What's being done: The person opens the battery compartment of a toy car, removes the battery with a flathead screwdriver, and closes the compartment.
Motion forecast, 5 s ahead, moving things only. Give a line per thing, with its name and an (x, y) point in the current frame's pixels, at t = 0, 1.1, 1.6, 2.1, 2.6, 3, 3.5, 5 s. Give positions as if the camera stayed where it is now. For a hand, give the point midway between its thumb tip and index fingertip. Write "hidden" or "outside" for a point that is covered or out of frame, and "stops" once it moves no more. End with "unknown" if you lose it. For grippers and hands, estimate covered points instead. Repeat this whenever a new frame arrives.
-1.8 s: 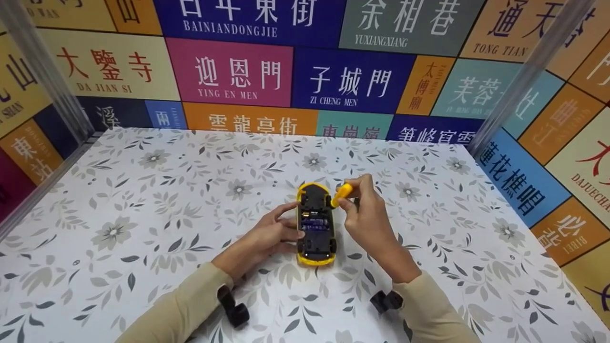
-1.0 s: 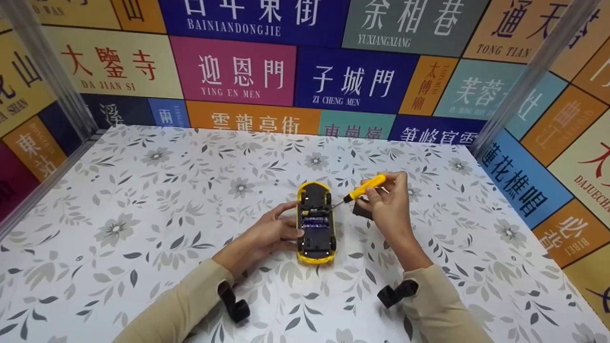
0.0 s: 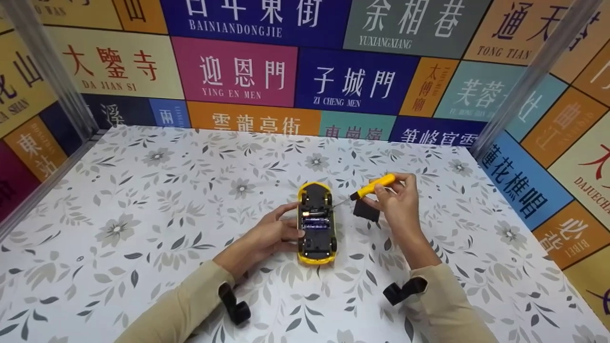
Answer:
yellow-handled screwdriver: (368, 190) (347, 196) (356, 195) (364, 198) (369, 192) (362, 194) (354, 196) (360, 198)
right hand: (389, 176) (358, 185) (373, 180) (384, 185) (387, 178) (378, 178) (364, 181) (375, 183)

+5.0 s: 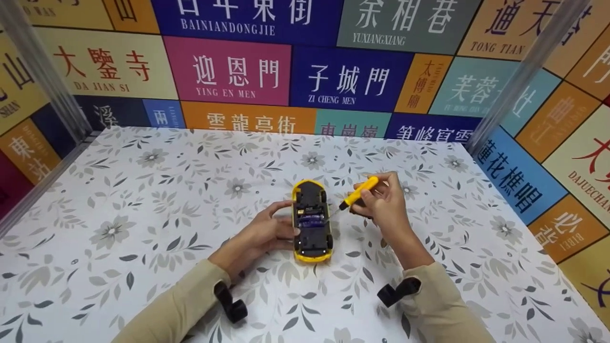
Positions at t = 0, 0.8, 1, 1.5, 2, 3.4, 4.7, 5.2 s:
yellow-handled screwdriver: (356, 195) (363, 188) (369, 185) (385, 179) (404, 175) (444, 184) (426, 194) (421, 197)
right hand: (371, 180) (382, 174) (386, 171) (405, 164) (425, 158) (465, 173) (442, 194) (439, 200)

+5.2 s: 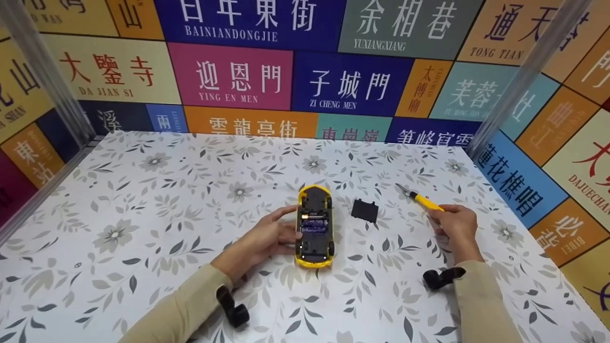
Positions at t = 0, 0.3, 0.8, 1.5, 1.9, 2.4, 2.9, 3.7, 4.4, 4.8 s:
yellow toy car: (315, 227) (314, 227) (315, 227) (316, 234) (318, 235) (320, 240) (318, 245) (318, 246) (324, 226) (330, 215)
black and gold battery: (313, 216) (313, 216) (313, 216) (318, 224) (322, 224) (325, 230) (326, 234) (325, 236) (330, 220) (337, 209)
left hand: (306, 216) (306, 216) (306, 216) (309, 219) (311, 219) (313, 221) (313, 226) (313, 226) (310, 207) (301, 199)
right hand: (440, 204) (440, 207) (439, 206) (424, 180) (398, 176) (362, 190) (355, 197) (350, 207) (362, 197) (371, 192)

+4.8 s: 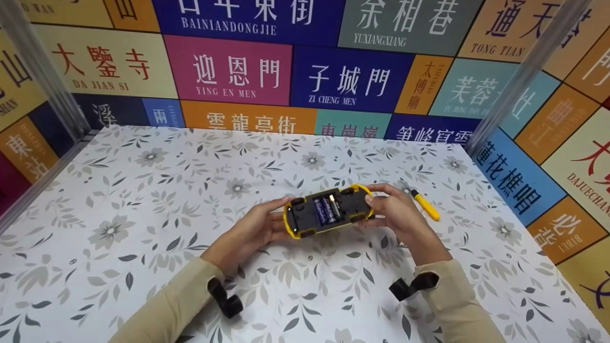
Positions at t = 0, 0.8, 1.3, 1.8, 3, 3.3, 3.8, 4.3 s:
yellow toy car: (329, 212) (329, 206) (329, 208) (328, 214) (325, 226) stops
black and gold battery: (335, 206) (335, 202) (336, 205) (334, 210) (333, 223) (334, 225) (333, 224) (334, 220)
left hand: (300, 196) (296, 195) (297, 200) (297, 206) (298, 214) stops
right hand: (370, 189) (372, 189) (371, 190) (368, 195) (342, 211) (338, 220) (338, 218) (343, 209)

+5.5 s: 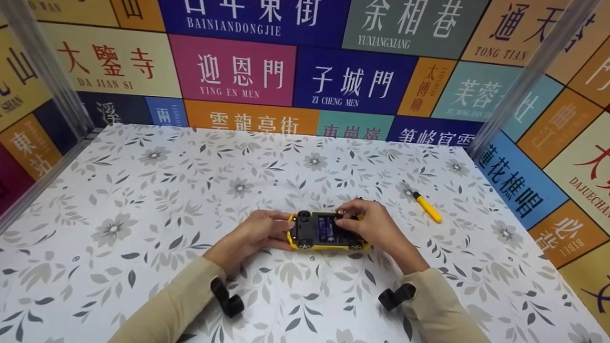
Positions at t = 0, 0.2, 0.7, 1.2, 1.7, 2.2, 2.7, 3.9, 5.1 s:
black and gold battery: (339, 218) (340, 217) (344, 205) (351, 196) (366, 188) (391, 183) (408, 190) (406, 204) (403, 214)
right hand: (342, 213) (343, 213) (349, 201) (357, 189) (373, 178) (401, 173) (416, 182) (411, 196) (410, 200)

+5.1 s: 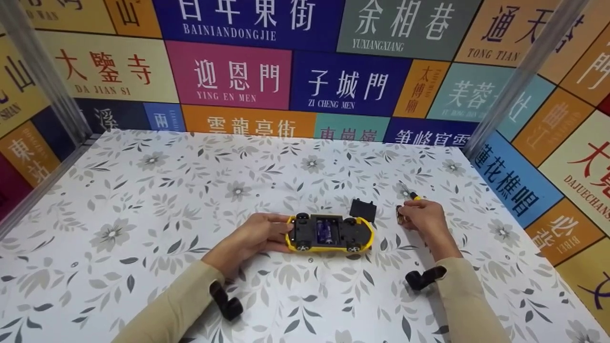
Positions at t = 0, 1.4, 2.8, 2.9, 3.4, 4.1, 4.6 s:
right hand: (407, 201) (366, 190) (335, 221) stops

